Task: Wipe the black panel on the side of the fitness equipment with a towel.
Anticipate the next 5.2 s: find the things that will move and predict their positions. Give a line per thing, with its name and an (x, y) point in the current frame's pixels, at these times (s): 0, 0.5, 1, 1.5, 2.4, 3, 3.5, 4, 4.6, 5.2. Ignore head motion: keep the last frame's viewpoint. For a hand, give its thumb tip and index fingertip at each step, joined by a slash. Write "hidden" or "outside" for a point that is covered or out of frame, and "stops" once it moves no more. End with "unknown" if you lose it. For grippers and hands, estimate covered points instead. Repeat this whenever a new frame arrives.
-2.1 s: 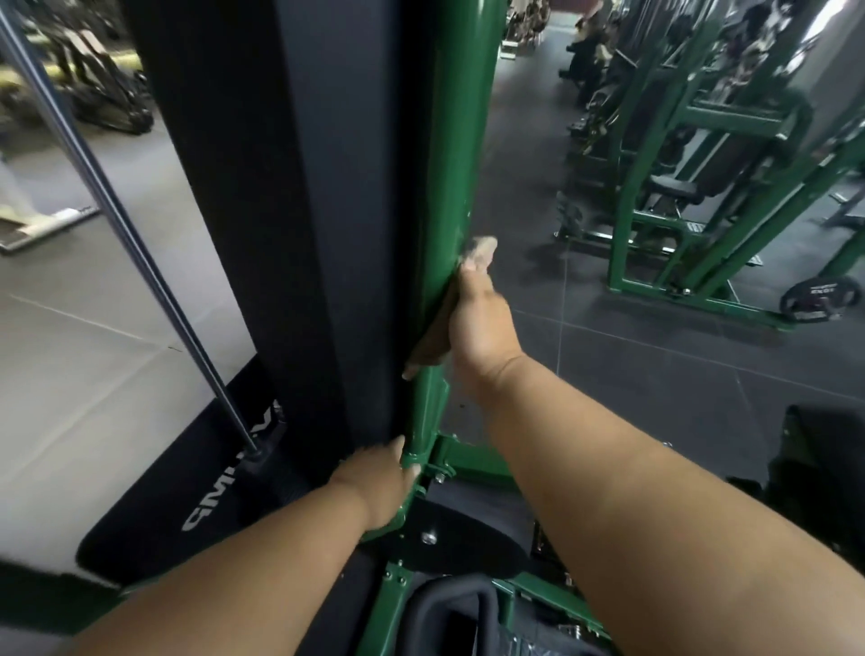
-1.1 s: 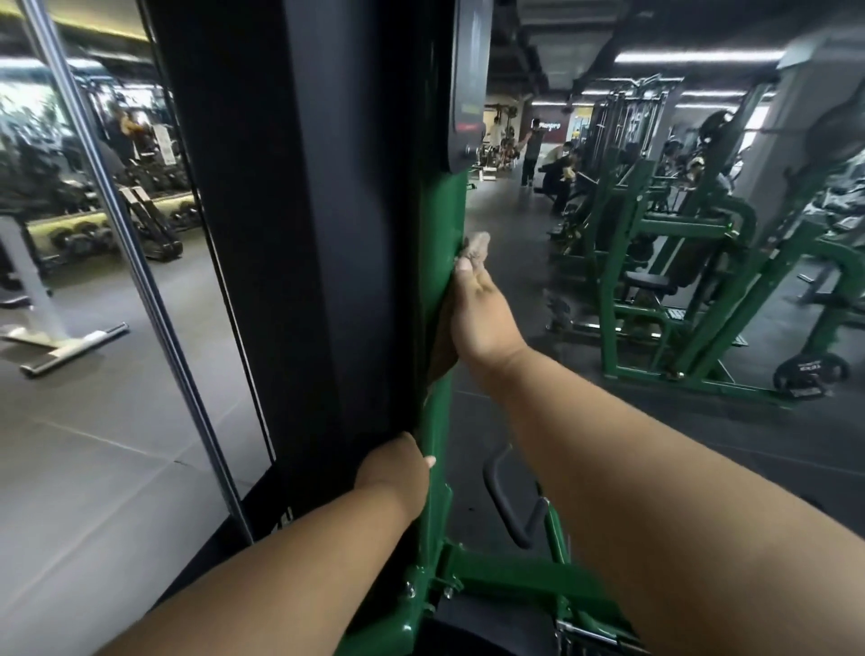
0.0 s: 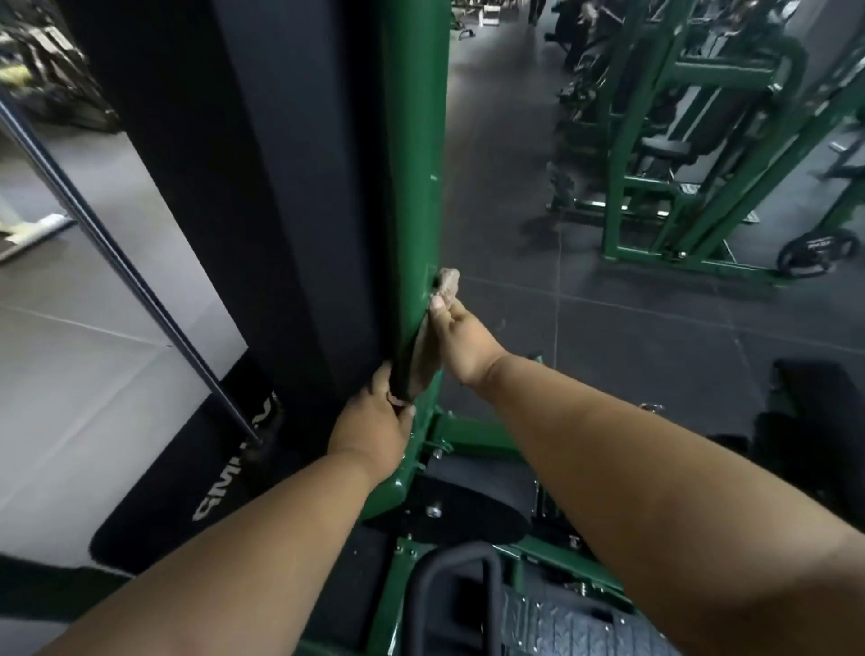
beige towel: (430, 331) (459, 421) (535, 431) (542, 446) (571, 441) (461, 447) (485, 456) (397, 480) (307, 517) (328, 489)
left hand: (409, 404)/(386, 364) (401, 490)/(387, 444) (395, 499)/(382, 452) (402, 492)/(383, 448) (399, 489)/(380, 445) (393, 507)/(376, 453) (345, 545)/(326, 474) (330, 556)/(326, 477) (212, 592)/(190, 526) (201, 600)/(182, 528)
right hand: (430, 297)/(431, 296) (461, 409)/(468, 385) (558, 434)/(555, 413) (562, 455)/(559, 419) (594, 458)/(598, 418) (482, 450)/(469, 418) (510, 458)/(487, 433) (388, 476)/(410, 459) (258, 520)/(271, 514) (327, 492)/(341, 495)

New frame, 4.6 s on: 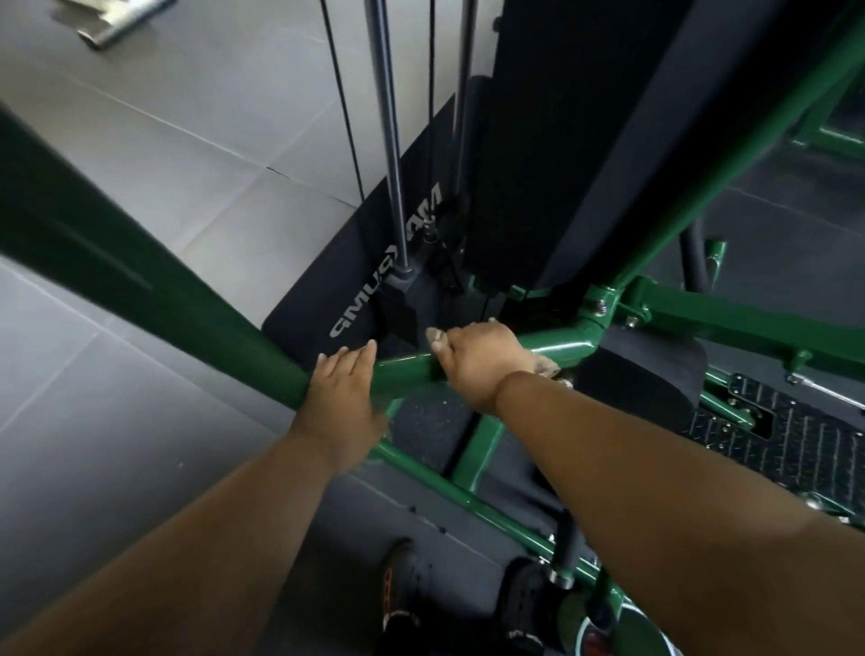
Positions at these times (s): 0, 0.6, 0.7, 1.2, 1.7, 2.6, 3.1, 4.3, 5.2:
beige towel: (489, 354) (511, 330) (543, 329) (556, 354) (536, 383) (710, 469) outside outside outside
left hand: (392, 402)/(368, 334) (380, 407)/(361, 334) (382, 411)/(364, 336) (431, 402)/(430, 335) (446, 393)/(433, 336) (461, 384)/(439, 327) (605, 417)/(608, 355) outside outside
right hand: (441, 344)/(445, 343) (518, 333)/(520, 341) (550, 336)/(554, 328) (555, 348)/(589, 351) (575, 353)/(554, 342) (770, 443)/(740, 443) outside outside outside

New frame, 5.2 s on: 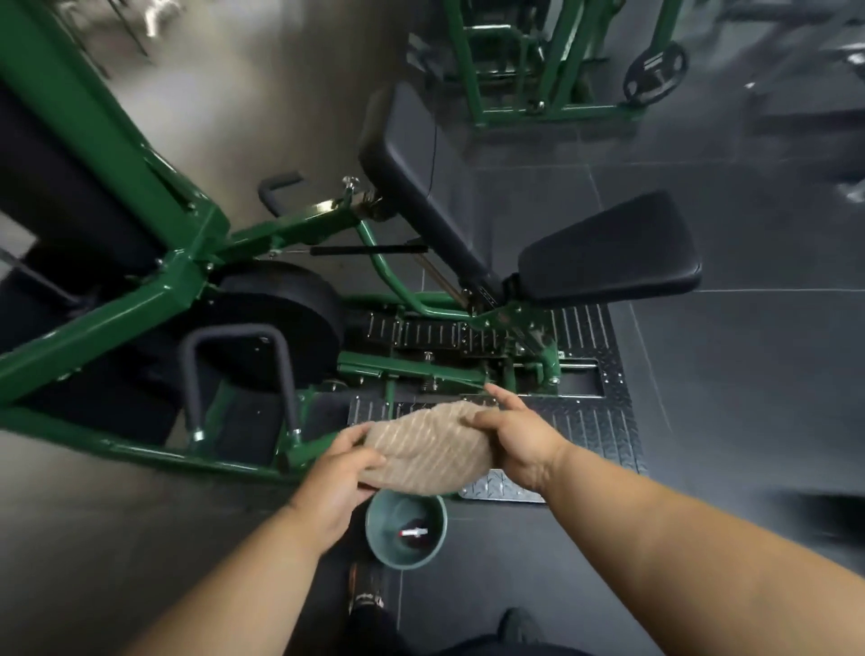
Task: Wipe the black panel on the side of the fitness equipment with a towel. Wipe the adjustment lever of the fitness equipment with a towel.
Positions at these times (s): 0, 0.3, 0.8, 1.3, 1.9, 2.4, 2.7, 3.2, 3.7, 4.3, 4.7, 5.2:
beige towel: (427, 449) (433, 482) (382, 492) (345, 490) (412, 509) (485, 524) (575, 503) (628, 438) (613, 380) (563, 341) (545, 341) (543, 336)
left hand: (383, 462)/(387, 435) (382, 500)/(388, 475) (329, 503)/(343, 508) (330, 543)/(325, 470) (380, 517)/(356, 526) (435, 516)/(415, 538) (554, 506)/(544, 498) (552, 447)/(566, 427) (535, 354)/(532, 339) (543, 315)/(519, 290) (537, 309)/(535, 283) (535, 308)/(533, 284)
right hand: (463, 422)/(477, 386) (481, 458)/(464, 415) (403, 460)/(371, 411) (351, 483)/(332, 421) (469, 529)/(468, 498) (539, 495)/(563, 506) (602, 488)/(609, 503) (636, 433)/(627, 434) (616, 380)/(612, 375) (564, 346)/(564, 335) (551, 357)/(543, 340) (545, 345)/(540, 330)

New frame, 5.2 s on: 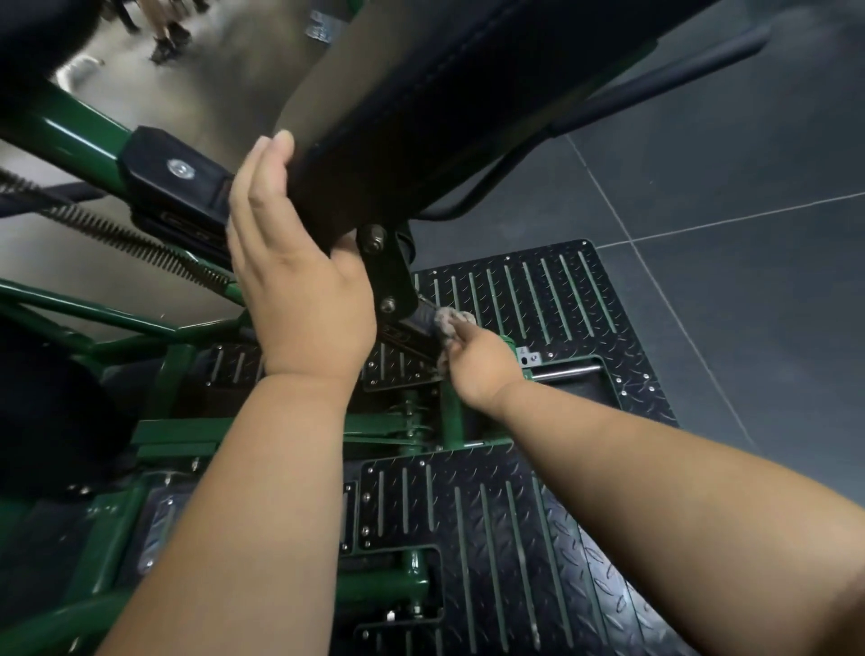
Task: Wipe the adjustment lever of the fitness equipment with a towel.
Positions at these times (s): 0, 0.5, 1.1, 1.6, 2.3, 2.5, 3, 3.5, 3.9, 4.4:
beige towel: (451, 326) (461, 288) (439, 305) (443, 314) (451, 315) (428, 312) (438, 324) (443, 312) (444, 309) (450, 318)
left hand: (332, 238)/(270, 147) (335, 243)/(243, 170) (341, 320)/(280, 281) (352, 361)/(308, 336) (378, 339)/(368, 332) (385, 345)/(377, 332) (377, 339)/(364, 329) (379, 330)/(375, 326) (374, 332)/(375, 327) (374, 332)/(387, 336)
right hand: (458, 345)/(447, 314) (471, 308)/(460, 282) (420, 327)/(399, 295) (455, 352)/(433, 315) (477, 339)/(456, 310) (433, 344)/(414, 317) (450, 364)/(427, 332) (458, 345)/(445, 316) (463, 344)/(441, 323) (474, 339)/(461, 332)

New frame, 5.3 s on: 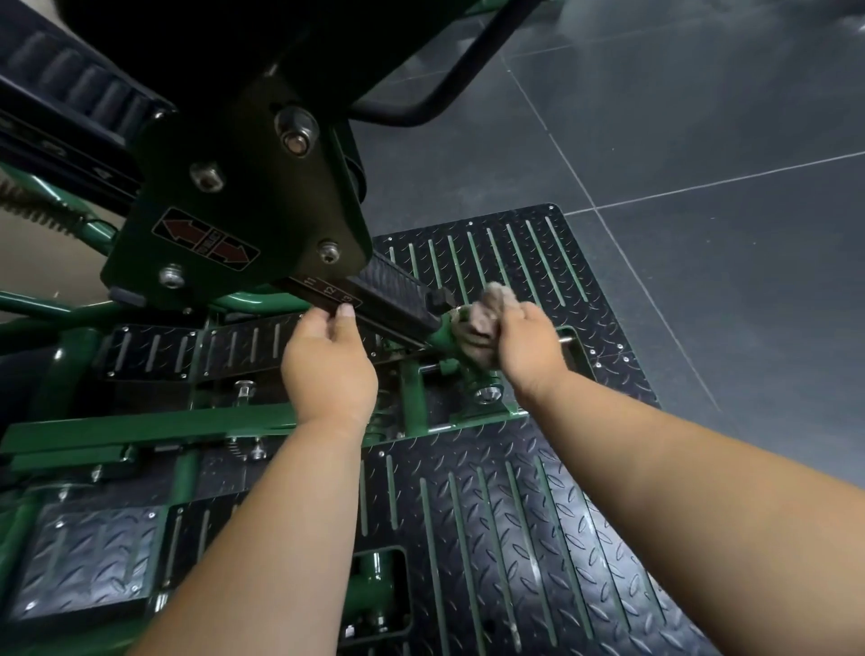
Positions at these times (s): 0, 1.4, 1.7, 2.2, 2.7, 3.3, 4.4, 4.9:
beige towel: (482, 325) (440, 335) (453, 344) (469, 319) (475, 353) (501, 348) (447, 385) (493, 345)
left hand: (337, 304)/(350, 332) (338, 305)/(345, 340) (342, 304)/(350, 339) (340, 305)/(344, 344) (340, 303)/(349, 343) (340, 305)/(349, 345) (341, 305)/(343, 348) (339, 304)/(354, 345)
right hand: (510, 293)/(491, 314) (444, 353)/(440, 347) (464, 374)/(459, 362) (489, 340)/(465, 313) (482, 373)/(475, 335) (503, 368)/(487, 366) (454, 413)/(440, 380) (498, 360)/(484, 369)

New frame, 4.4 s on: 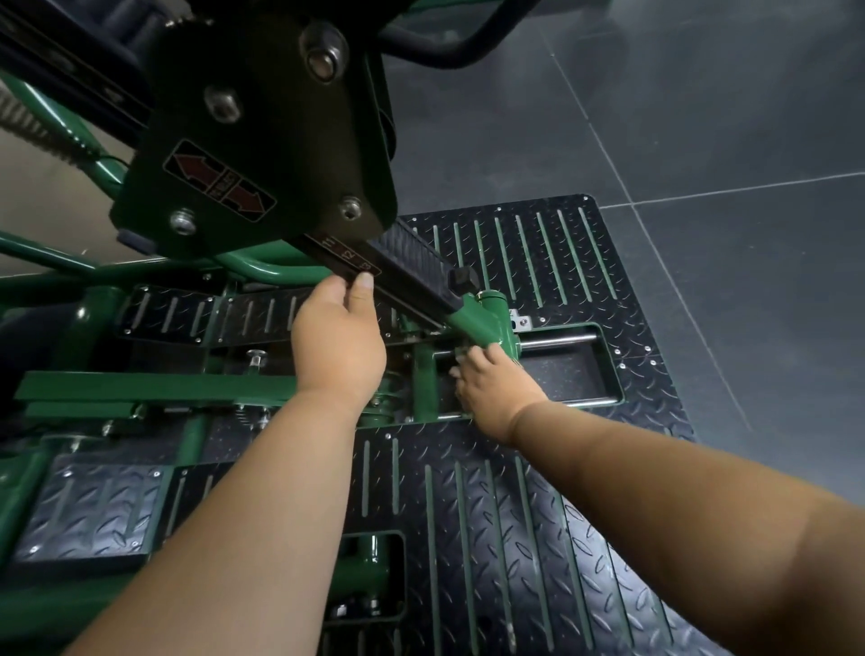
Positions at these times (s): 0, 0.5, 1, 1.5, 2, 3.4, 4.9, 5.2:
beige towel: (462, 372) (514, 334) (510, 380) (514, 326) (498, 277) (411, 336) (296, 284) (242, 194)
left hand: (360, 273)/(358, 318) (357, 272)/(369, 317) (360, 274)/(371, 317) (357, 270)/(372, 314) (356, 272)/(370, 316) (362, 273)/(378, 311) (279, 248)/(239, 259) (254, 200)/(233, 157)
right hand: (467, 400)/(455, 366) (518, 350)/(502, 358) (509, 398)/(507, 384) (515, 327)/(501, 335) (485, 305)/(468, 291) (422, 326)/(403, 320) (406, 279)/(394, 242) (396, 282)/(390, 234)

